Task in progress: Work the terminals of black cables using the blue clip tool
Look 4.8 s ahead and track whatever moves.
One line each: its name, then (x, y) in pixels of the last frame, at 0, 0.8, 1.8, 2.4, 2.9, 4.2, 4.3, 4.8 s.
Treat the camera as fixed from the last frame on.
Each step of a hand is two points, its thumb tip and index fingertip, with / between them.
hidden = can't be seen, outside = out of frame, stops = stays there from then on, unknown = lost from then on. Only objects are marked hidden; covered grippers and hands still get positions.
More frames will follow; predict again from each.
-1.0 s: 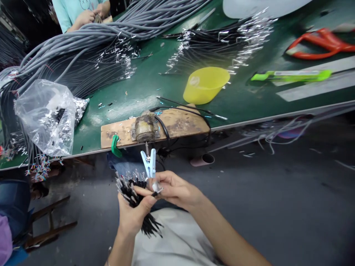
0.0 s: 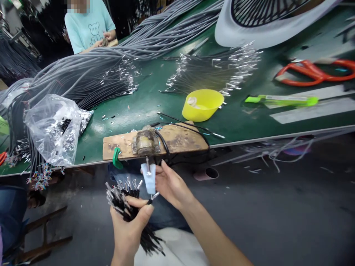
bundle of black cables: (132, 216) (136, 216) (139, 228) (135, 225) (131, 219) (136, 230) (135, 229) (138, 229)
left hand: (149, 204)/(146, 205) (137, 199)/(141, 199) (142, 207)/(146, 217) (148, 211)/(150, 219) (152, 216)/(145, 216) (151, 217)/(142, 213) (148, 213)/(141, 214) (143, 209)/(144, 218)

